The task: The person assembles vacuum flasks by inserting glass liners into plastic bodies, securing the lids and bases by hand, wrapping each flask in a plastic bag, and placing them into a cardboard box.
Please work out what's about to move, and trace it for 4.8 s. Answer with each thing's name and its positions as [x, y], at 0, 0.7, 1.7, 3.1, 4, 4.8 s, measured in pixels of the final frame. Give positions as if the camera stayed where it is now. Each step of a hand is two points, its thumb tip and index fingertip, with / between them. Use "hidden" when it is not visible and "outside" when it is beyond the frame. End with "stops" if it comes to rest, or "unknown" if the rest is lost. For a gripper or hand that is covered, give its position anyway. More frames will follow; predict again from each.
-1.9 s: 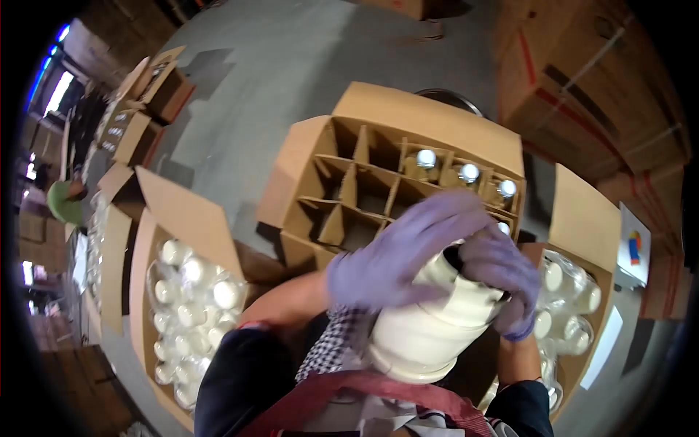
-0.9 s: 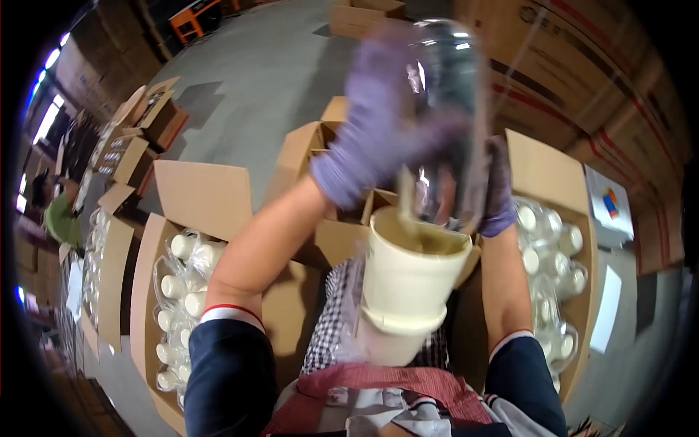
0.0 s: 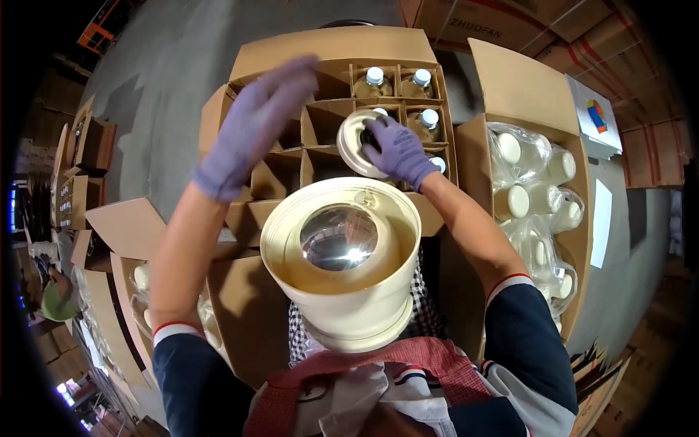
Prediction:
cream plastic flask body: [344, 273] [344, 273] [344, 273] [352, 288] [338, 318] [310, 345]
cream base cap with black centre: [365, 142] [315, 110] hidden [346, 210] [329, 227] [314, 245]
left hand: [313, 87]/[316, 62] [351, 214]/[343, 53] unknown
right hand: [366, 146]/[366, 122] [424, 72]/[363, 54] [236, 357]/[213, 46] [395, 112]/[359, 131] [421, 206]/[372, 174] [416, 222]/[342, 173]

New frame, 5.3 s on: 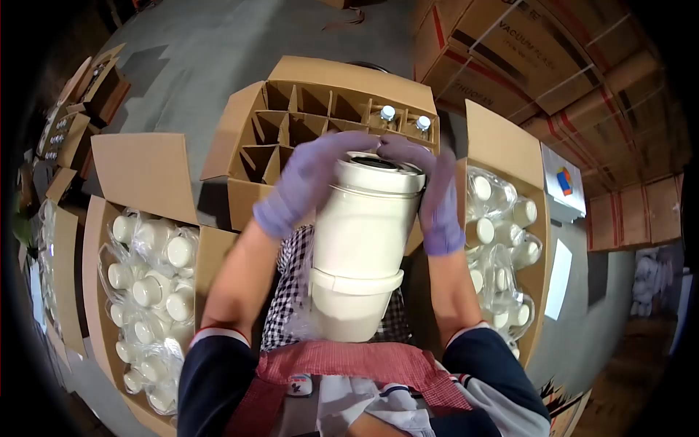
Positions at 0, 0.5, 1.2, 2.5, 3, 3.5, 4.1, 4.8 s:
cream plastic flask body: [363, 249] [363, 241] [364, 237] [343, 238] [366, 230] [386, 271] [365, 241] [353, 252]
cream base cap with black centre: [377, 172] [376, 167] [373, 168] [348, 172] [374, 171] [373, 171] [372, 171] [368, 163]
clear plastic bag: [306, 306] [306, 306] [306, 306] [306, 306] [306, 306] [306, 299] [329, 121] [336, 220]
left hand: [332, 131]/[365, 132] [340, 135]/[365, 130] [331, 135]/[352, 127] [356, 135]/[370, 137] [345, 118]/[364, 103] [316, 217]/[319, 208] [293, 93]/[309, 81] [295, 326]/[302, 322]
right hand: [464, 151]/[385, 139] [459, 151]/[386, 144] [438, 143]/[392, 136] [349, 233]/[370, 158] [446, 156]/[399, 129] [449, 195]/[430, 190] [367, 119]/[375, 117] [391, 286]/[388, 265]

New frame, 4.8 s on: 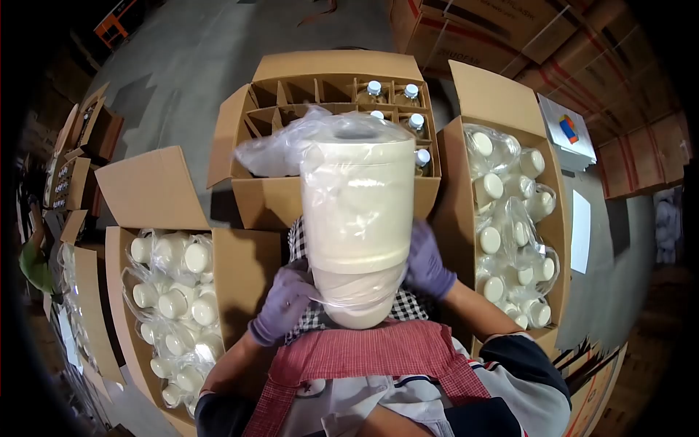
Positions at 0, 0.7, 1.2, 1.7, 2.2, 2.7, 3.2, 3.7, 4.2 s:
cream plastic flask body: [358, 224] [397, 211] [561, 254] [540, 235] stops
cream base cap with black centre: [358, 135] [438, 78] hidden hidden hidden hidden hidden hidden hidden
clear plastic bag: [339, 197] [399, 197] [555, 254] [536, 238] stops
cream plastic flask body: [541, 201] [541, 201] [541, 201] [541, 201] [536, 196] [536, 204] [603, 195] [363, 253] [362, 260]
clear plastic bag: [536, 205] [536, 205] [536, 205] [536, 205] [532, 195] [533, 203] [609, 188] [372, 238] [359, 211]
left hand: [310, 304]/[315, 299] [382, 224]/[412, 226] [489, 276]/[491, 260] [497, 270]/[500, 257] [497, 262]/[500, 249] [497, 275]/[503, 258] [481, 246]/[487, 232] [294, 168]/[299, 155] [319, 293]/[332, 212]
right hand: [402, 251]/[395, 230] [460, 313]/[485, 271] [548, 275]/[548, 276] [571, 243]/[574, 248] [539, 202]/[555, 187] [536, 186]/[536, 184] [639, 176]/[636, 163] [479, 272]/[463, 249] [388, 204]/[358, 195]

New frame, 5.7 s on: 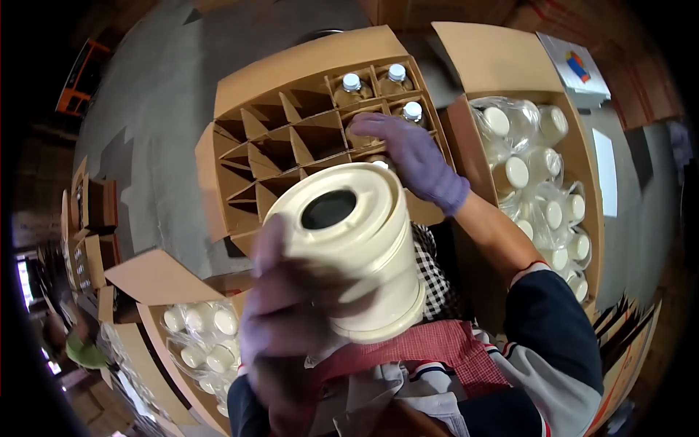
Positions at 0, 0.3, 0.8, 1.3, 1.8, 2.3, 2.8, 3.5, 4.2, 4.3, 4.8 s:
cream plastic flask body: [360, 273] [350, 271] [350, 271] [350, 271] [378, 354] [366, 301] [361, 313] [361, 313] [361, 313] [364, 311] [365, 307]
cream base cap with black centre: [331, 213] [334, 179] [372, 78] [436, 135] [496, 257] [429, 142] [422, 71] [269, 262] [305, 296] [319, 294] [293, 301]
silvered glass liner: [379, 167] [379, 167] [379, 167] [373, 166] [303, 317] [354, 267] [343, 282] [323, 312] hidden hidden hidden
left hand: [310, 197]/[301, 158] [295, 175]/[266, 133] [308, 126]/[316, 122] [354, 155]/[341, 115] [191, 364]/[136, 172] [346, 297]/[346, 253] [421, 271]/[509, 244] [252, 293]/[264, 209] [209, 322]/[260, 226] [233, 316]/[270, 210] [218, 267]/[243, 204]
right hand: [371, 180]/[348, 156] [372, 164]/[344, 145] [390, 92]/[403, 63] [446, 148]/[439, 136] [418, 328]/[342, 219] [424, 136]/[422, 115] [459, 66]/[410, 20] [404, 156]/[355, 146] [445, 121]/[337, 152] [394, 204]/[315, 196] [358, 301]/[302, 245]

